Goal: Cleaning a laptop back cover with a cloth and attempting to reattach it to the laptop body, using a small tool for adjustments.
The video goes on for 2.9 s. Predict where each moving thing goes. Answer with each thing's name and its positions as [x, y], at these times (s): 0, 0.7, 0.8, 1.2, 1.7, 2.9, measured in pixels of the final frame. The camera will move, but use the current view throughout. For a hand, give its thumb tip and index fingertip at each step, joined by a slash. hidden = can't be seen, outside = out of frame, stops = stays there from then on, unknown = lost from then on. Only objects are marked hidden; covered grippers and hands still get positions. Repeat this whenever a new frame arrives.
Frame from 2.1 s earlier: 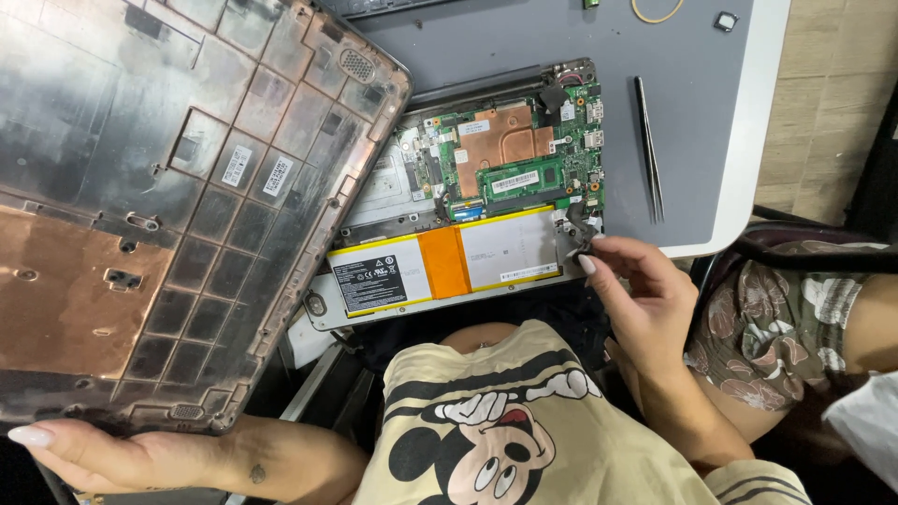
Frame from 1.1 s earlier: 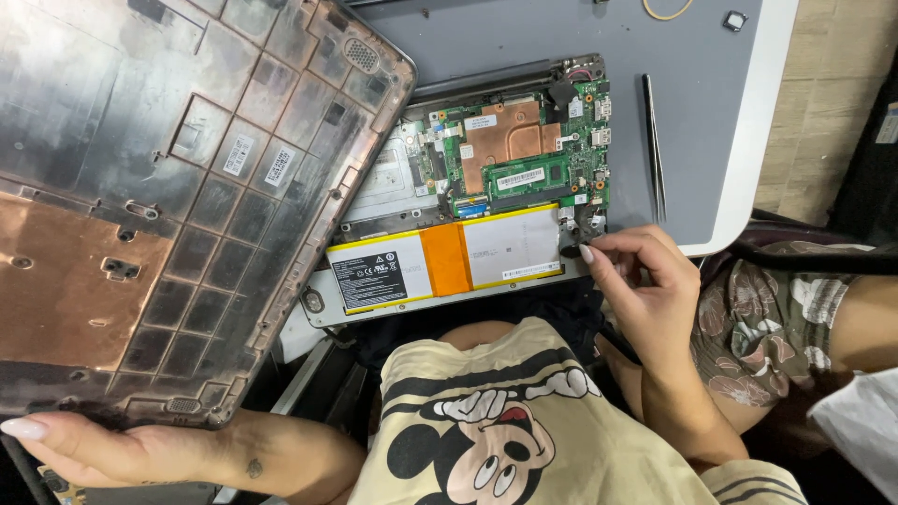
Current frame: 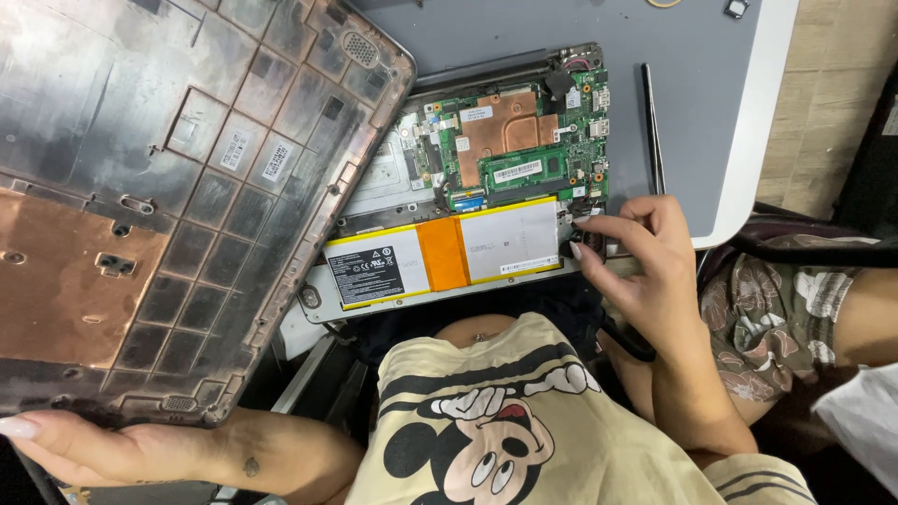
black laptop bottom cover with copper lining: [126, 178] [135, 173] [136, 171] [136, 173] [140, 168] [158, 142]
small round black wired component: [591, 243] [593, 255] [593, 256] [616, 246] [628, 237] [617, 231]
left hand: [18, 425]/outside [27, 413]/outside [28, 412]/outside [29, 414]/outside [28, 412]/outside [36, 373]/outside
right hand: [577, 248]/[584, 222] [567, 253]/[598, 243] [565, 252]/[593, 243] [607, 253]/[620, 252] [623, 241]/[625, 242] [632, 241]/[622, 234]

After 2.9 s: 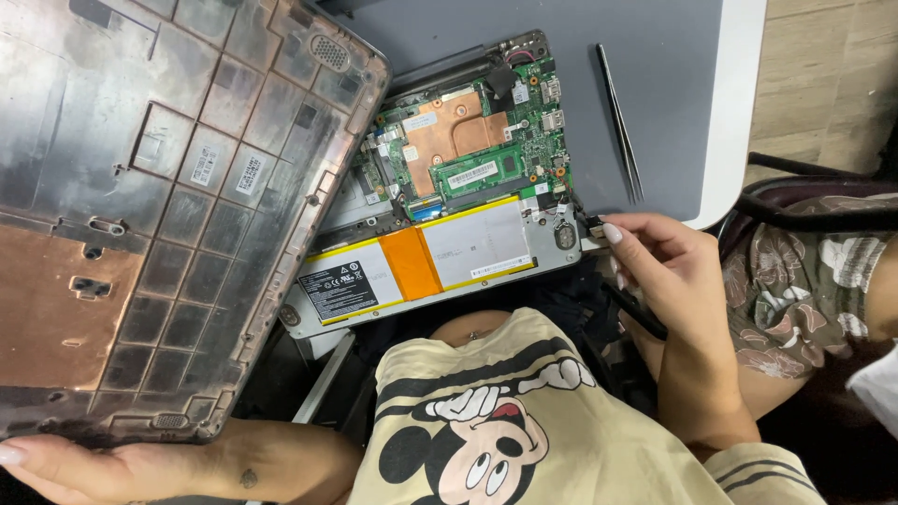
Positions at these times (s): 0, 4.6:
small round black wired component: [596, 224] [564, 255]
right hand: [612, 234]/[602, 227] [561, 269]/[565, 252]

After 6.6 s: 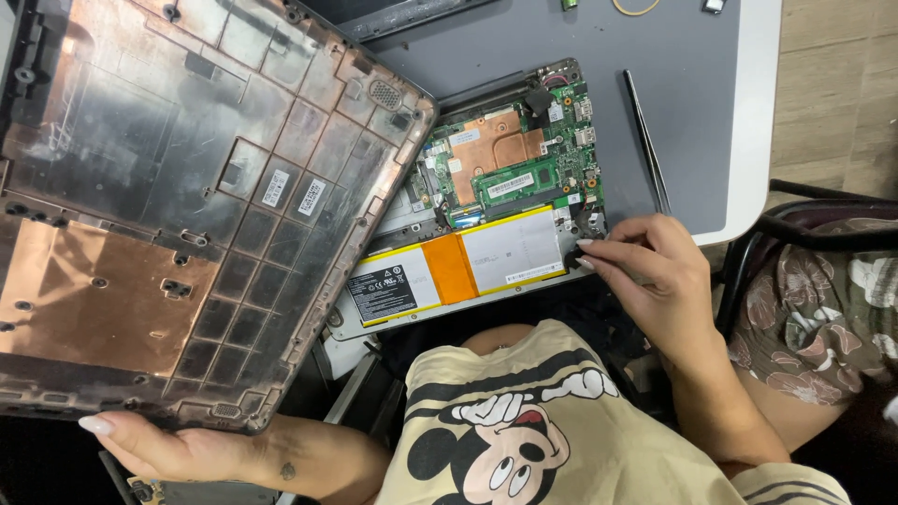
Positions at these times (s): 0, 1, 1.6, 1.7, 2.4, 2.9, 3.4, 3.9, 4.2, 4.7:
black laptop bottom cover with copper lining: [166, 196] [377, 179] [598, 101] [641, 75] outside outside outside [424, 281] [435, 273] [428, 242]
small round black wired component: [582, 257] hidden hidden hidden [554, 328] [554, 328] [554, 328] hidden hidden hidden
left hand: [93, 419]/[61, 375] [170, 316]/[195, 259] [368, 271]/[369, 220] [397, 268]/[394, 209] [243, 342]/[260, 248] [278, 359]/[318, 256] [339, 402]/[405, 276] [147, 445]/[244, 282] [292, 341]/[288, 278] [286, 324]/[269, 264]
right hand: [589, 256]/[587, 241] [675, 204]/[662, 136] [575, 248]/[617, 172] [592, 233]/[643, 160] [750, 174]/outside [774, 161]/outside [766, 185]/outside [563, 331]/[536, 303] [496, 350]/[457, 342] [472, 360]/[457, 345]

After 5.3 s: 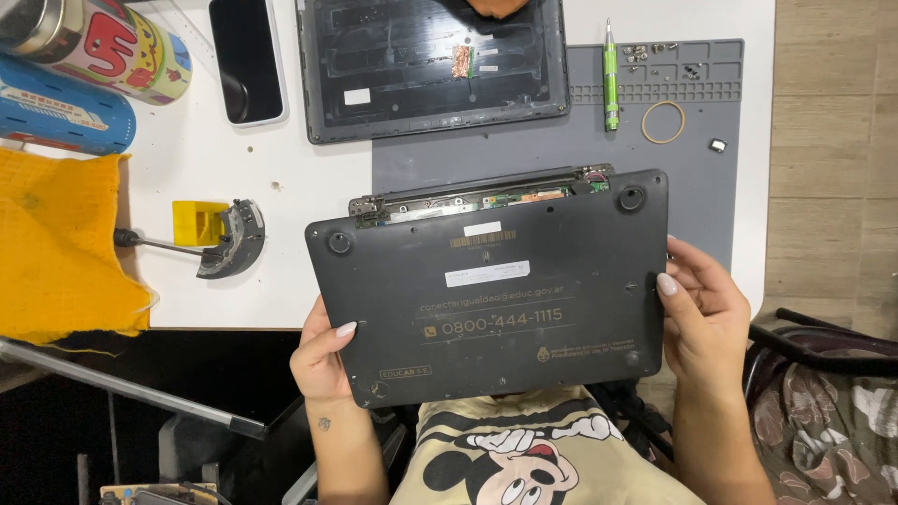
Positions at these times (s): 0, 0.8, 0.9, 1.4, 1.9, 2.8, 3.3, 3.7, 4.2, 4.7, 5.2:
black laptop bottom cover with copper lining: [491, 295] [505, 314] [504, 310] [494, 266] [493, 253] [494, 266] [493, 254] [494, 249] [494, 252] [494, 255] [503, 278]
left hand: [350, 330]/[352, 280] [368, 309]/[353, 273] [370, 304]/[352, 269] [359, 266]/[349, 238] [360, 264]/[346, 241] [364, 258]/[350, 249] [370, 266]/[348, 245] [370, 266]/[347, 244] [372, 266]/[348, 246] [373, 267]/[349, 244] [363, 283]/[354, 271]
right hand: [666, 280]/[672, 243] [655, 294]/[654, 265] [654, 294]/[655, 265] [637, 261]/[645, 232] [624, 249]/[638, 224] [635, 275]/[657, 254] [626, 256]/[647, 233] [620, 245]/[639, 220] [624, 254]/[645, 230] [627, 259]/[649, 237] [651, 273]/[657, 268]

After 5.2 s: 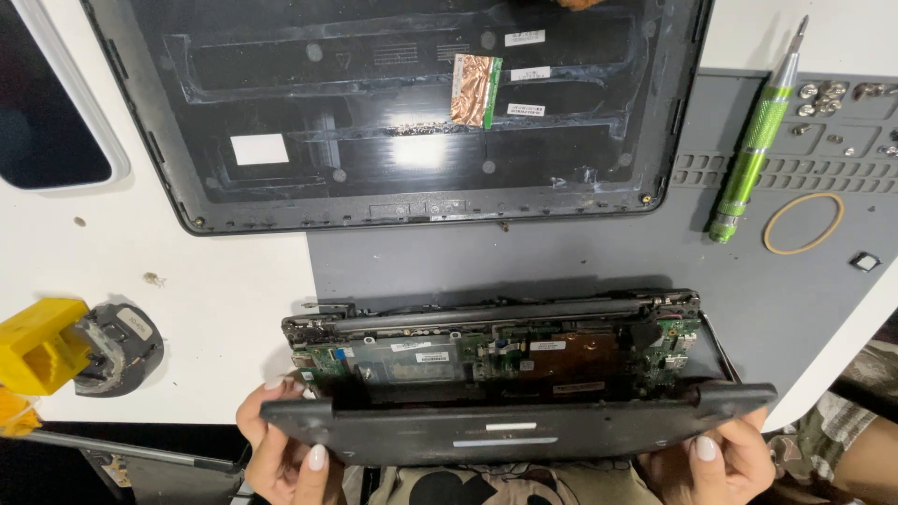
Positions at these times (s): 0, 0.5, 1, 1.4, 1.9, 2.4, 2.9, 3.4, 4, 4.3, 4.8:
black laptop bottom cover with copper lining: [508, 431] [496, 424] [489, 420] [492, 470] [509, 429] [508, 417] [510, 414] [510, 406] [506, 395] stops
left hand: [320, 440]/[305, 394] [314, 437]/[283, 388] [311, 429]/[283, 365] [291, 467]/[268, 420] [330, 451]/[283, 378] [330, 444]/[288, 382] [339, 443]/[297, 374] [338, 433]/[296, 370] [337, 420]/[297, 365] [336, 417]/[293, 363] [334, 417]/[291, 359]
right hand: [699, 440]/[702, 409] [701, 435]/[686, 408] [692, 440]/[696, 397] [730, 472]/[697, 447] [702, 427]/[706, 396] [703, 417]/[707, 384] [694, 413]/[708, 382] [688, 414]/[711, 369] [677, 406]/[706, 358] stops

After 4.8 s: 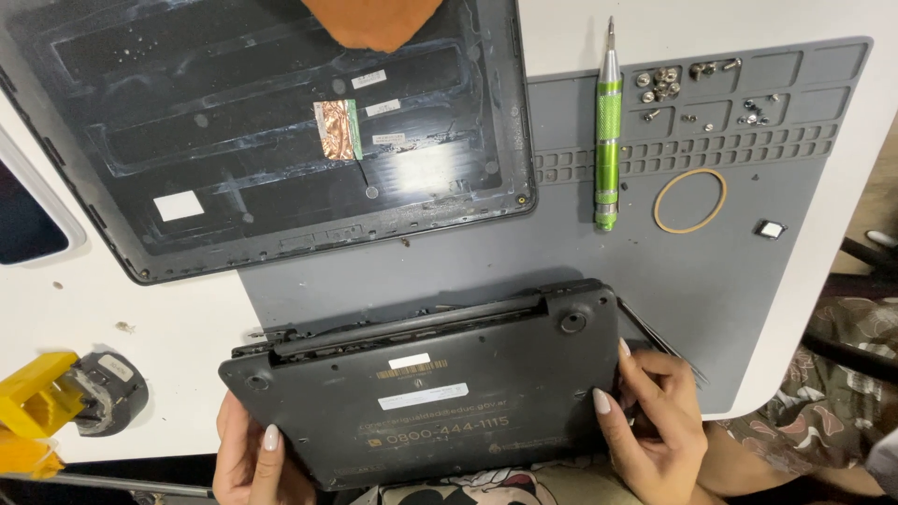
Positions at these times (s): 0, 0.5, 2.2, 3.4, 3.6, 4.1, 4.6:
black laptop bottom cover with copper lining: [428, 394] [438, 439] outside hidden outside [178, 322] [234, 263]
left hand: [273, 431]/[238, 382] [267, 462]/[239, 409] outside outside outside outside [90, 340]/[13, 317]
right hand: [602, 392]/[627, 345] [651, 425]/[639, 399] outside unknown

